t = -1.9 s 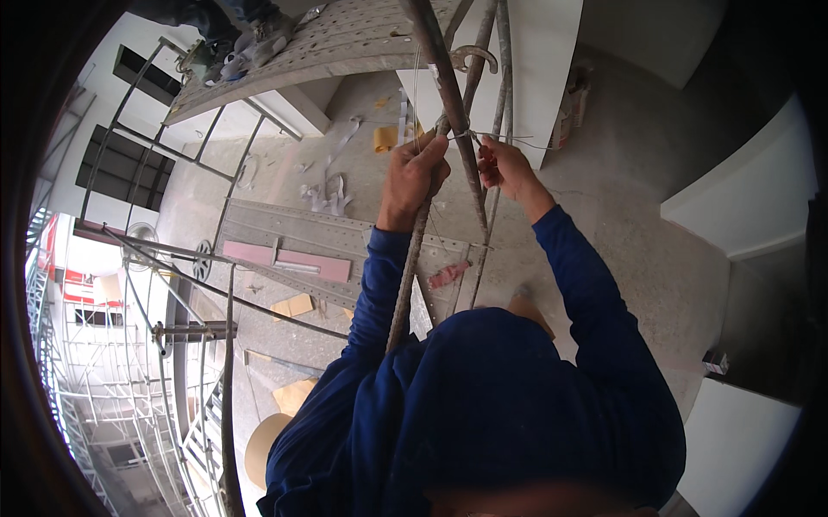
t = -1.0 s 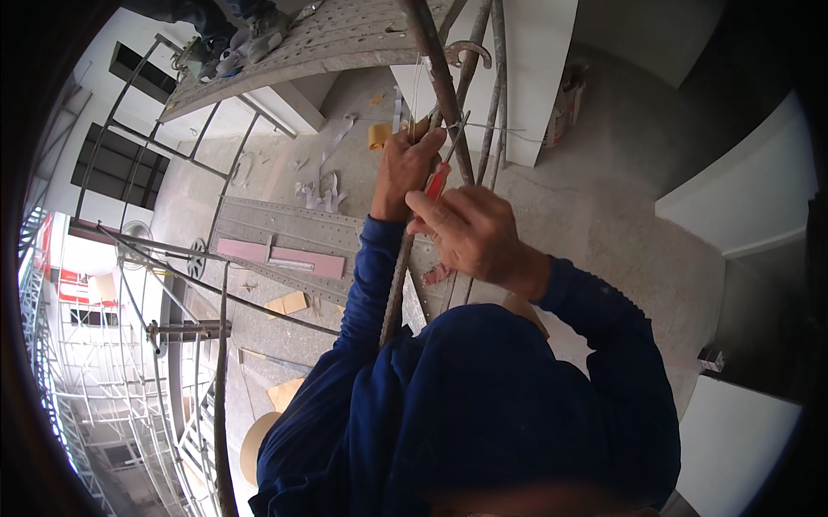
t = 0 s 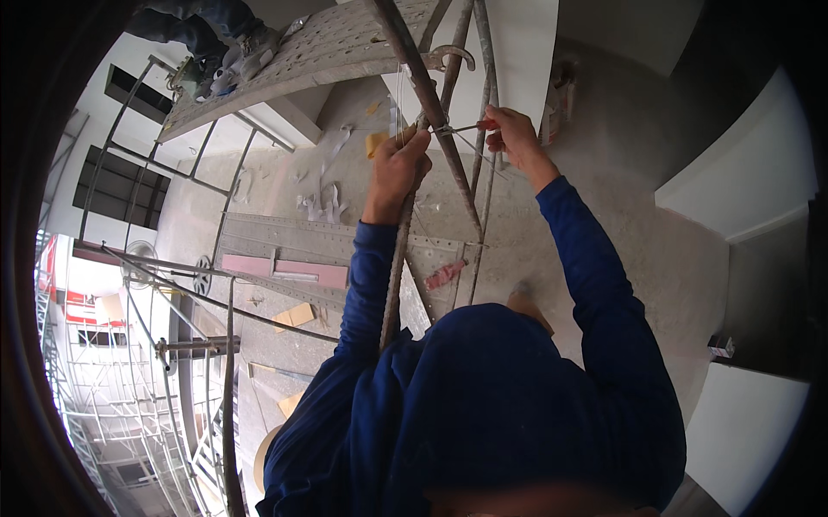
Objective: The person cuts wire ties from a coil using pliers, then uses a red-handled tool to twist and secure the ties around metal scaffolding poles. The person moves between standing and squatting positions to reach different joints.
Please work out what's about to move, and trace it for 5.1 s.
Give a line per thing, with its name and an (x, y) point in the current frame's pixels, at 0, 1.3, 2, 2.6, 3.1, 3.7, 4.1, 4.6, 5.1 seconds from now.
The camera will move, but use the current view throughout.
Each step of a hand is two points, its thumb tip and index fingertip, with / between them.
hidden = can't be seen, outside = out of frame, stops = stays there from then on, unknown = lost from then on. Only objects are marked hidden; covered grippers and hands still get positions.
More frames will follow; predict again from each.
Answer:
red-handled screwdriver: (481, 125) (442, 161) (420, 209) (436, 53) (477, 75) (473, 94) (472, 126) (465, 156) (463, 165)
long ribbed steel rebar: (401, 243) (401, 247) (398, 253) (403, 251) (403, 253) (395, 257) (382, 268) stops
thin metal wire tie: (448, 131) (444, 128) (437, 131) (441, 129) (448, 123) (441, 125) (435, 128) stops
thin metal wire tie: (399, 106) (399, 105) (398, 109) (403, 106) (402, 109) (361, 200) (353, 190) stops
left hand: (422, 132)/(431, 145) (421, 135)/(430, 143) (437, 164)/(436, 140) (427, 132)/(435, 144) (426, 132)/(434, 146) (388, 207)/(426, 205) (384, 208)/(416, 204) stops
right hand: (491, 107)/(486, 121) (436, 228)/(433, 218) (427, 193)/(434, 170) (423, 65)/(446, 81) (472, 47)/(473, 38) (481, 76)/(475, 81) (486, 113)/(477, 121) (472, 162)/(471, 168) (465, 177)/(464, 177)

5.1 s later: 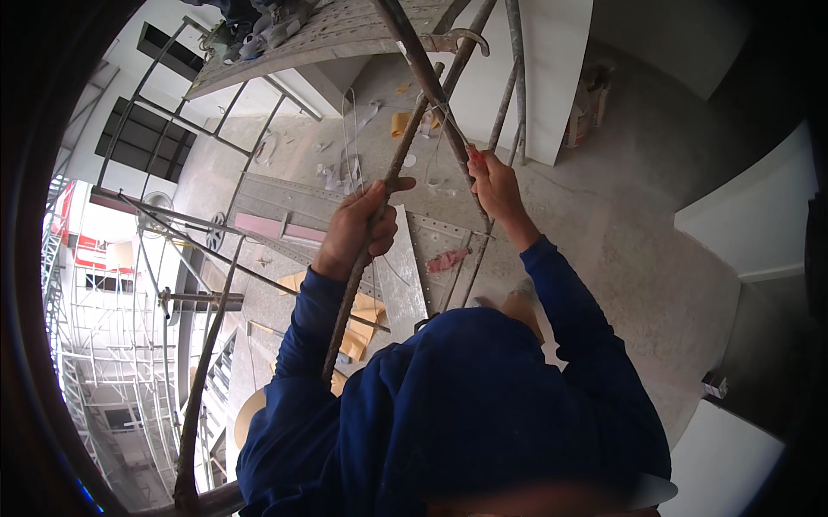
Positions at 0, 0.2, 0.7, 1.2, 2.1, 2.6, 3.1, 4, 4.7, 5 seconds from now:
red-handled screwdriver: (470, 150) (455, 157) (463, 165) (497, 10) (538, 94) (521, 72) (429, 64) (465, 45) (491, 107) (476, 147)
long ribbed steel rebar: (366, 243) (365, 243) (367, 244) (368, 247) (369, 251) stops
thin metal wire tie: (441, 107) (441, 105) (442, 107) (440, 108) (440, 108) (441, 110) (420, 108) (440, 108) (458, 107) (461, 107)
thin metal wire tie: (352, 162) (352, 161) (353, 157) (358, 158) (364, 160) (366, 162) (369, 161) (369, 155) (364, 161) (363, 159)
right hand: (469, 162)/(470, 162) (447, 169)/(447, 171) (454, 176)/(451, 181) (507, 31)/(508, 29) (550, 100)/(544, 93) (547, 68)/(533, 56) (440, 45)/(442, 39) (486, 19)/(464, 14) (498, 111)/(493, 104) (474, 157)/(472, 155)

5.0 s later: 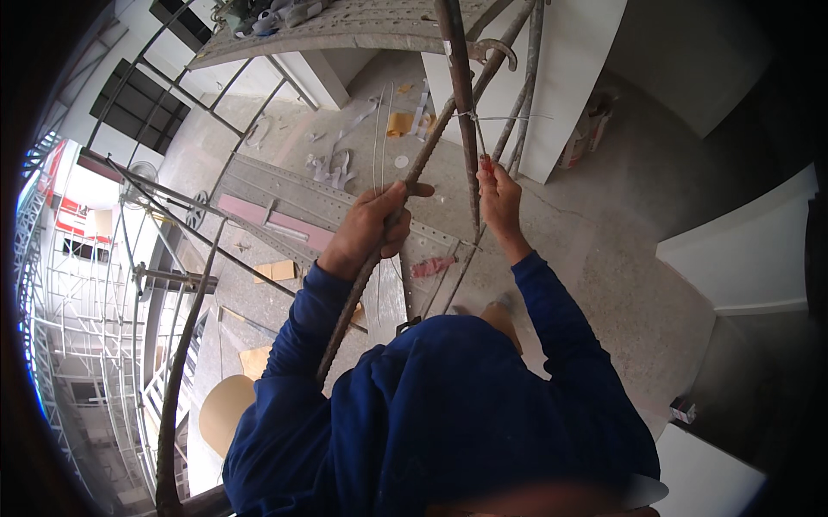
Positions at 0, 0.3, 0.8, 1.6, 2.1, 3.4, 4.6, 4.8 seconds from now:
red-handled screwdriver: (485, 159) (454, 170) (462, 176) (459, 202) (441, 209) (566, 101) (494, 93) (488, 93)
long ribbed steel rebar: (374, 256) (373, 259) (373, 258) (374, 258) (376, 257) (375, 253) (380, 232) (376, 236)
thin metal wire tie: (379, 155) (380, 157) (381, 157) (382, 158) (384, 157) (381, 157) (369, 170) (368, 167)
right hand: (482, 168)/(479, 165) (445, 183)/(435, 188) (453, 207)/(445, 179) (458, 188)/(467, 183) (439, 198)/(441, 181) (590, 91)/(582, 92) (500, 74)/(500, 82) (492, 77)/(493, 82)

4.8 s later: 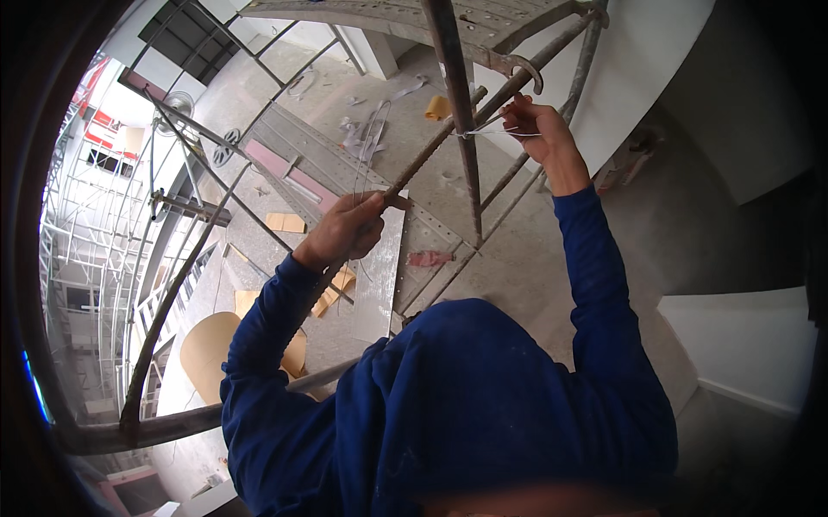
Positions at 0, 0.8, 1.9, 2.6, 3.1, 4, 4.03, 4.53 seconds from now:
red-handled screwdriver: (510, 110) (511, 114) (504, 129) (480, 162) (458, 188) (445, 204) stops
right hand: (518, 94)/(518, 100) (526, 102)/(529, 89) (518, 120)/(509, 122) (489, 168)/(482, 169) (458, 194)/(445, 216) (428, 219)/(421, 234) stops

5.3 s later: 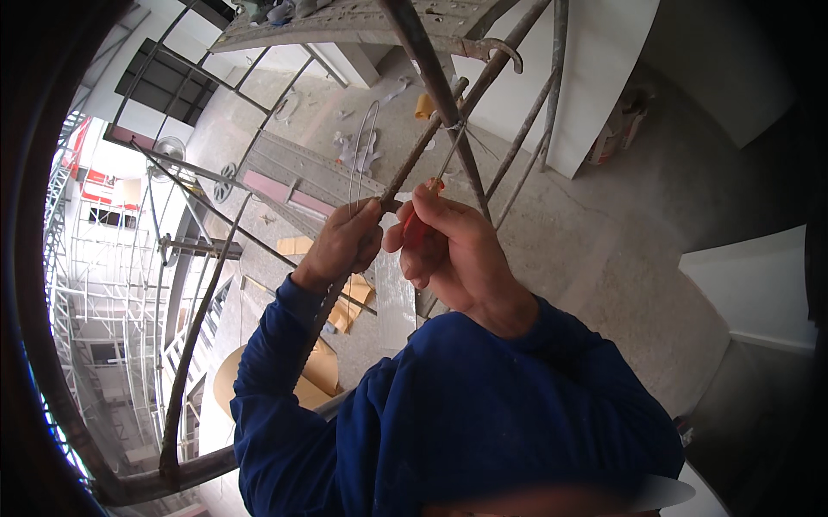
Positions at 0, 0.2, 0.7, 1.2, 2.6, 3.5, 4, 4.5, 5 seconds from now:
red-handled screwdriver: (433, 187) (437, 205) (423, 205) (417, 175) (519, 119) (528, 274) (509, 329) (521, 333) (523, 339)
long ribbed steel rebar: (357, 246) (360, 245) (373, 238) (217, 305) stops
thin metal wire tie: (357, 168) (356, 171) (368, 154) (330, 213) hidden hidden (206, 430) (202, 427) (198, 425)
left hand: (372, 200)/(397, 212) (374, 199)/(402, 212) (366, 192)/(379, 195) (306, 274)/(286, 267) (248, 394)/(247, 385) (227, 408)/(230, 398) (237, 404)/(222, 398) (237, 407)/(218, 402) (232, 401)/(213, 401)
right hand: (432, 188)/(410, 218) (417, 220)/(410, 238) (395, 215)/(387, 216) (387, 182)/(377, 194) (515, 131)/(510, 130) (529, 281)/(532, 278) (510, 334)/(511, 331) (522, 338)/(526, 336) (523, 345)/(524, 340)

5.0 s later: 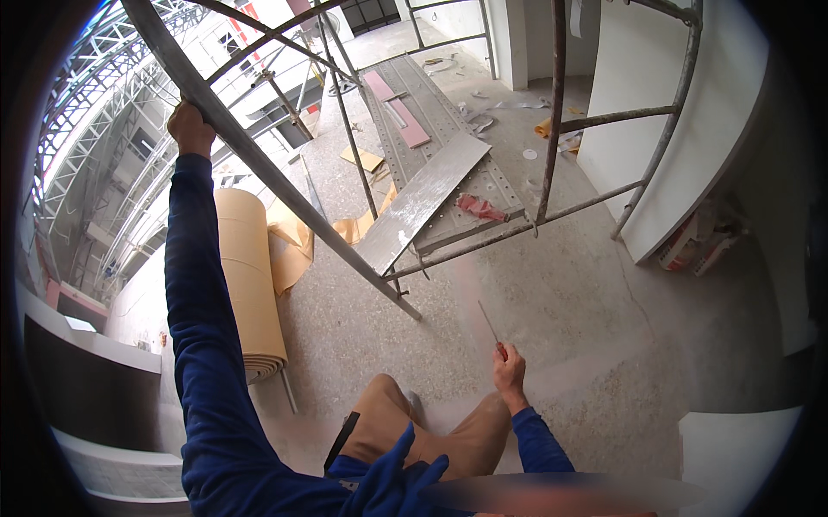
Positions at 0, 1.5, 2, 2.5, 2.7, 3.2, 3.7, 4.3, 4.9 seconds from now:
red-handled screwdriver: (499, 345) (490, 283) (340, 117) (289, 19) (266, 20) (285, 48) (284, 65) (275, 73) (268, 83)
thin metal wire tie: (162, 96) (176, 126) (209, 162) (231, 56) (228, 65) (231, 84) (229, 88) (224, 102) (207, 123)
left hand: (200, 114)/(191, 96) (196, 104)/(208, 99) (213, 116)/(222, 99) (205, 125)/(224, 116) (209, 123)/(223, 118) (195, 118)/(202, 115) (182, 105)/(196, 103) (179, 99)/(197, 95) (193, 125)/(204, 121)
right hand: (495, 352)/(499, 349) (465, 283)/(476, 298) (326, 124)/(338, 129) (267, 42)/(260, 37) (247, 44)/(240, 33) (261, 77)/(257, 73) (257, 95)/(252, 95) (243, 103)/(241, 116) (244, 95)/(233, 109)

